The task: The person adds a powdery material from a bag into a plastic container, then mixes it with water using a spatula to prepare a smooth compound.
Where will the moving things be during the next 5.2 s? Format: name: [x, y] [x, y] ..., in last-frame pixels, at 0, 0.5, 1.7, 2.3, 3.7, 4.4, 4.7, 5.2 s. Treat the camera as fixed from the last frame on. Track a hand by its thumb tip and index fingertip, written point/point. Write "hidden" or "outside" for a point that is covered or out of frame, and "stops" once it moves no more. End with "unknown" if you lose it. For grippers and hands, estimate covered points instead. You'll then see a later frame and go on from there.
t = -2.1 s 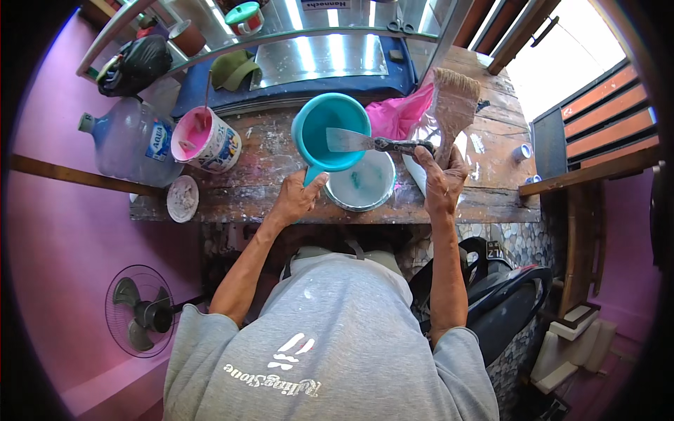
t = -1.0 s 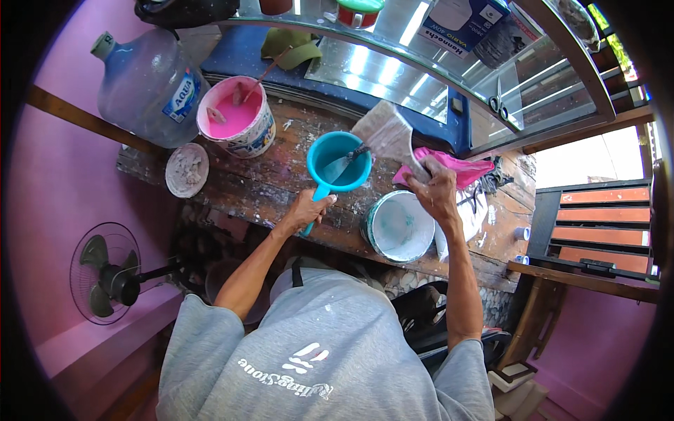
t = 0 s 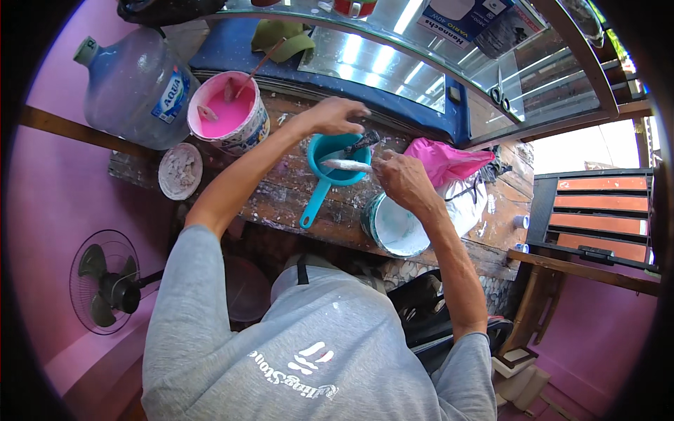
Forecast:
black-handled putty knife: [350, 148] [344, 148] [330, 134] stops
wide paintbrush: [353, 165] [361, 167] [445, 218] [436, 242] [342, 150] stops
dark-framed eyeglasses: [465, 191] [465, 191] [465, 191] [465, 191] [469, 193] [467, 194] [507, 214] [499, 215]
left hand: [361, 125]/[363, 112] [357, 138]/[361, 128] [318, 119]/[317, 98] [354, 236]/[351, 222] [319, 244]/[315, 236] [304, 276]/[298, 268] [292, 284]/[287, 277] [284, 298]/[278, 291]
right hand: [379, 172]/[380, 168] [391, 178]/[389, 172] [461, 248]/[465, 242] [450, 272]/[446, 270] [470, 198]/[474, 198] [475, 191]/[475, 193] [510, 205]/[507, 207] [453, 170]/[459, 166]

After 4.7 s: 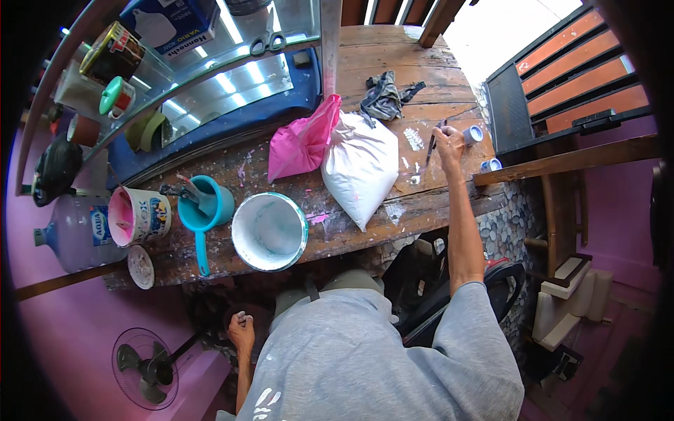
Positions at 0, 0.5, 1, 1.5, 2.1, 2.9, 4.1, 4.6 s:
white plastic bag of compound: [360, 168] [358, 172] [356, 173] [358, 169] [357, 170] [384, 213] [388, 209] [393, 204]
left hand: [249, 317]/[244, 313] [254, 330]/[249, 326] [256, 322]/[251, 316] [264, 339]/[258, 336] [269, 315]/[266, 309] [364, 233]/[380, 180] [389, 226]/[367, 187] [379, 225]/[373, 170]
right hand: [434, 128]/[435, 133] [337, 136]/[346, 125] [352, 131]/[355, 131] [330, 140]/[350, 137] [362, 151]/[366, 157] [413, 231]/[414, 231] [375, 234]/[397, 204] [386, 218]/[405, 186]

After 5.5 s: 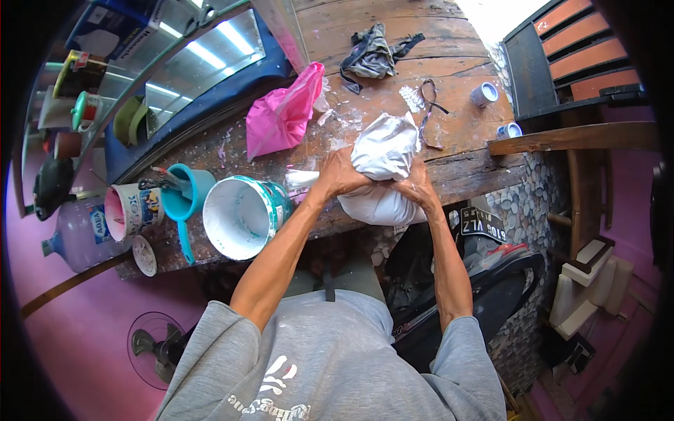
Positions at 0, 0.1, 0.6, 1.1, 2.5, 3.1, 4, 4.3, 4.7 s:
white plastic bag of compound: [384, 166] [385, 171] [368, 225] [324, 255] [282, 250] [285, 252] stops
left hand: [378, 181]/[368, 155] [381, 184]/[370, 160] [361, 255]/[356, 217] [322, 281]/[340, 247] [288, 260]/[306, 251] [286, 262]/[303, 251] [299, 258]/[318, 253] [301, 256]/[318, 250] [300, 253]/[317, 247]
right hand: [389, 177]/[393, 161] [389, 184]/[392, 168] [369, 241]/[368, 218] [344, 266]/[347, 251] [270, 258]/[295, 239] [277, 252]/[304, 239] [264, 245]/[294, 235] [271, 238]/[292, 229] [267, 236]/[282, 221]

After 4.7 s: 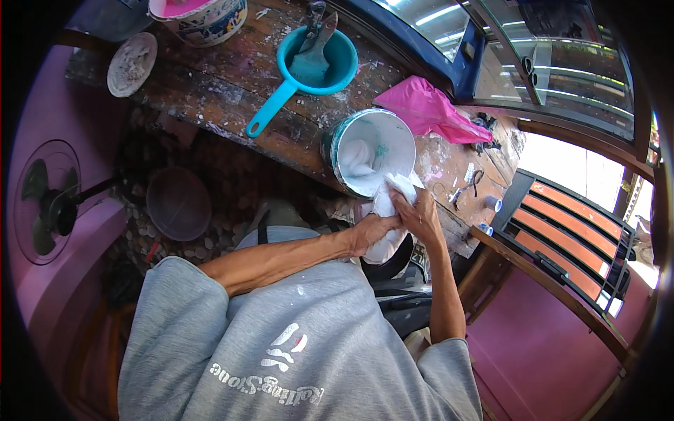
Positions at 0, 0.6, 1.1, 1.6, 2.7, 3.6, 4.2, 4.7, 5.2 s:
white plastic bag of compound: [389, 213] [387, 212] [385, 211] [385, 213] [381, 212] [379, 211] [381, 209] [405, 209] [452, 182]
left hand: [403, 224]/[407, 225] [407, 222]/[411, 221] [402, 224]/[409, 221] [405, 217]/[410, 217] [400, 220]/[404, 215] [396, 213]/[400, 215] [404, 219]/[403, 212] [426, 229]/[425, 216] [466, 198]/[464, 185]
right hand: [394, 194]/[400, 189] [387, 200]/[398, 197] [387, 195]/[392, 185] [395, 186]/[392, 193] [383, 193]/[384, 195] [385, 188]/[388, 191] [409, 203]/[400, 192] [446, 213]/[442, 204] [478, 195]/[480, 188]

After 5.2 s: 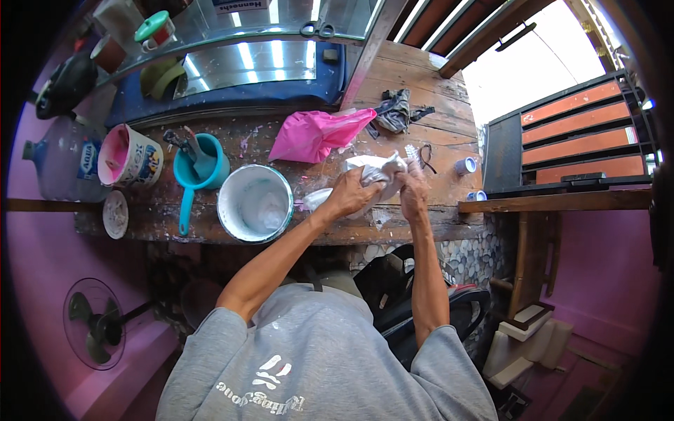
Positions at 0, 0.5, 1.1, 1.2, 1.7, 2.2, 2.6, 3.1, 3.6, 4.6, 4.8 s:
black-handled putty knife: [182, 146] [182, 146] [182, 146] [182, 146] [182, 146] [182, 146] [182, 146] [182, 146] [179, 151] [227, 197] [267, 199]
left hand: [380, 185]/[376, 174] [365, 188]/[358, 173] [361, 177]/[357, 171] [361, 177]/[357, 171] [359, 189]/[356, 179] [271, 232]/[264, 216] [180, 221]/[179, 221] [164, 159]/[180, 157] [180, 140]/[176, 137] [224, 210]/[211, 204] [239, 208]/[229, 199]
right hand: [396, 173]/[396, 164] [386, 187]/[387, 181] [390, 183]/[392, 182] [390, 184]/[392, 183] [388, 191]/[387, 192] [394, 212]/[392, 210] [350, 219]/[351, 224] [344, 238]/[345, 249] [324, 247]/[329, 251] [232, 205]/[238, 182] [250, 206]/[261, 194]

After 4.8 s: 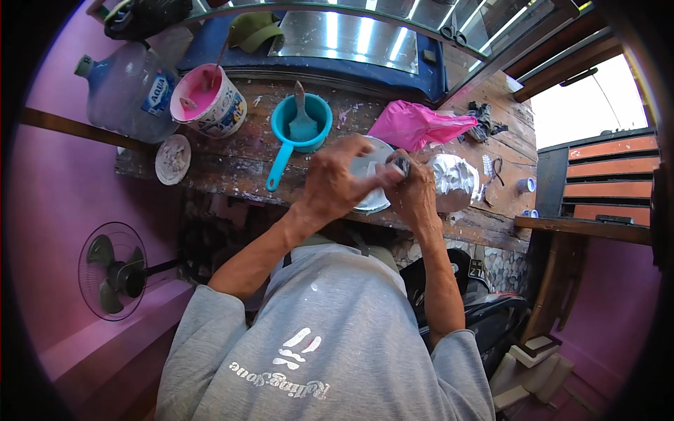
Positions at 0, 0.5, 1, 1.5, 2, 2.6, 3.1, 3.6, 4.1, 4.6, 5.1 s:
black-handled putty knife: [398, 168] [389, 177] [371, 188] [382, 184] [367, 185] [360, 178] [366, 187] [367, 179] [378, 185] [365, 193] [371, 184]
white and green plastic mixing tub: [364, 174] [363, 180] [369, 188] stops
left hand: [387, 168]/[368, 158] [341, 179]/[343, 179] [340, 177]/[341, 177] [338, 178]/[344, 181] [338, 181]/[342, 174] stops
right hand: [379, 171]/[390, 163] [381, 181]/[390, 180] [364, 191]/[373, 188] [375, 188]/[377, 181] [362, 186]/[363, 182] [351, 180]/[361, 180] [360, 191]/[363, 184] [361, 180]/[362, 174] [375, 188]/[382, 184] [359, 193]/[366, 192] [364, 184]/[367, 179]

